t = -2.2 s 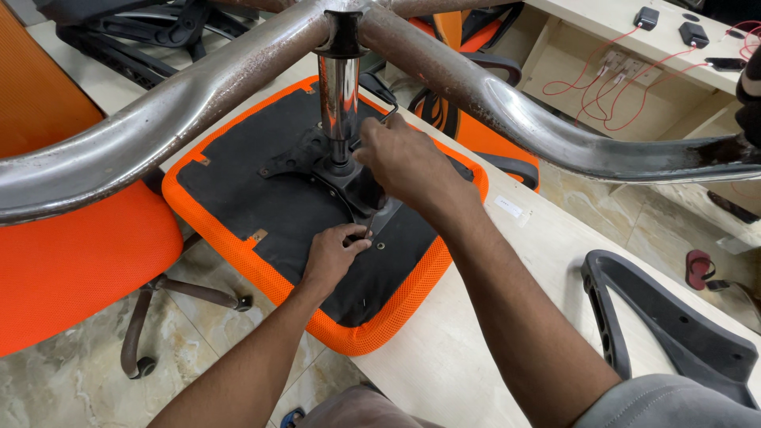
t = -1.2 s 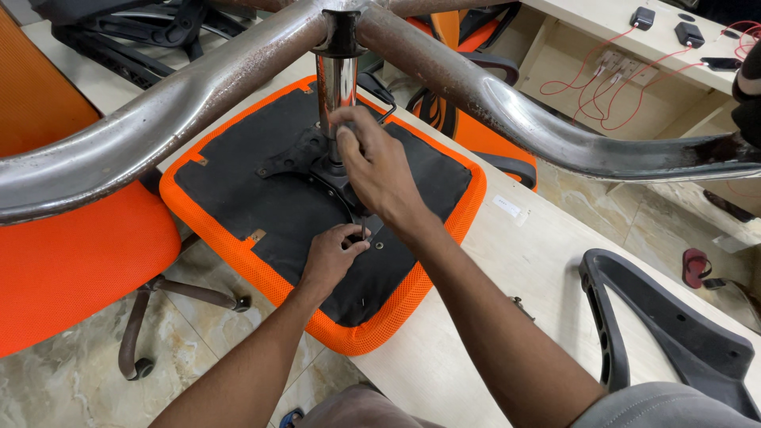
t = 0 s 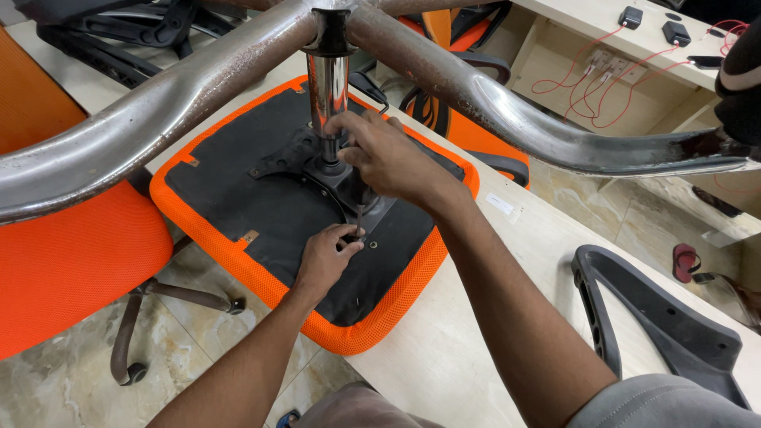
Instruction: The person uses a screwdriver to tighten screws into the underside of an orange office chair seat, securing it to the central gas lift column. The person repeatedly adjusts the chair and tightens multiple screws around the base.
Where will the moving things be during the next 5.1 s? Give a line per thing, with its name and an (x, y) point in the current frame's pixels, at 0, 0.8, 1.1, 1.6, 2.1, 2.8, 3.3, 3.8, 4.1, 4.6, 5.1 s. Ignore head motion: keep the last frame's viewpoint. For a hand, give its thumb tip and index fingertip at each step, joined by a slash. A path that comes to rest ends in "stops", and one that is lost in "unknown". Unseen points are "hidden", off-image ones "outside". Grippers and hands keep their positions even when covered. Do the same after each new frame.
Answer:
black-handled screwdriver: (361, 188) (357, 189) (364, 189) (356, 194) (366, 184) (358, 185) (361, 184) (345, 180) (345, 184) (353, 189) (358, 184)
right hand: (344, 156)/(334, 132) (343, 154)/(324, 133) (342, 135)/(360, 121) (343, 149)/(328, 130) (350, 132)/(372, 120) (353, 122)/(347, 126) (339, 131)/(333, 142) (328, 119)/(323, 155) (309, 125)/(324, 153) (328, 136)/(331, 137) (346, 143)/(348, 113)

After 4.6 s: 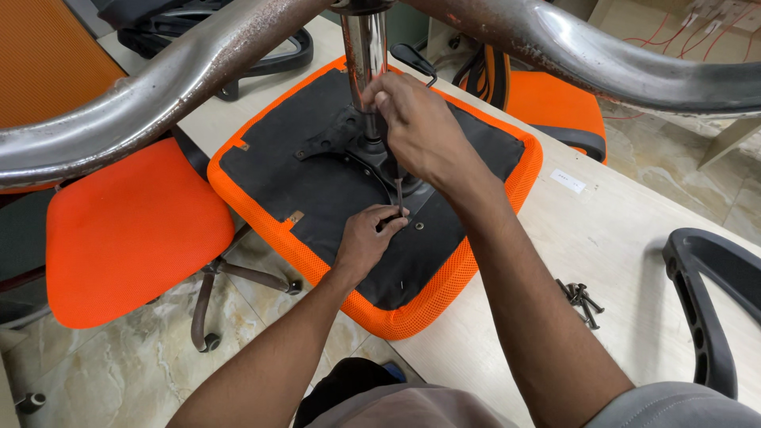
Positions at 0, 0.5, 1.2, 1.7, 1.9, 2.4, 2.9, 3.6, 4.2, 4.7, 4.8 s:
left hand: (406, 220)/(404, 213) (410, 224)/(407, 210) (407, 222)/(406, 208) (407, 222)/(405, 210) (407, 221)/(406, 209) (407, 222)/(405, 210) (407, 222)/(406, 211) (407, 223)/(406, 210) (407, 225)/(400, 195) stops
right hand: (371, 102)/(375, 104) (391, 110)/(393, 78) (380, 91)/(397, 87) (378, 77)/(379, 82) (391, 85)/(410, 78) (375, 95)/(385, 95) (372, 104)/(377, 89) (396, 115)/(396, 85) (391, 103)/(401, 84) (393, 111)/(401, 84) (375, 125)/(401, 92)

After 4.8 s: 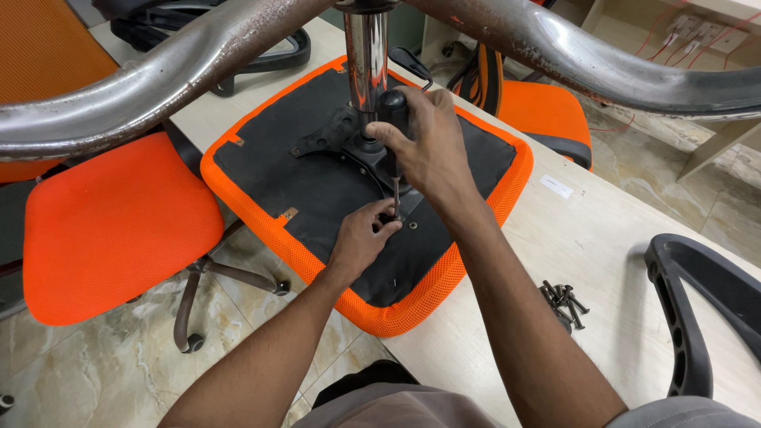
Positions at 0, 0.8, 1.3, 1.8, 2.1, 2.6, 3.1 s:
black-handled screwdriver: (395, 156) (398, 154) (381, 157) (377, 155) (371, 165) (406, 152) (404, 151)
left hand: (401, 225)/(396, 201) (400, 225)/(398, 208) (398, 225)/(398, 208) (385, 223)/(383, 220) (387, 221)/(382, 221) (400, 217)/(397, 209) (400, 220)/(397, 211)
right hand: (370, 127)/(395, 95) (393, 116)/(400, 80) (418, 123)/(403, 76) (358, 147)/(379, 128) (336, 144)/(349, 151) (389, 114)/(395, 120) (384, 104)/(396, 103)

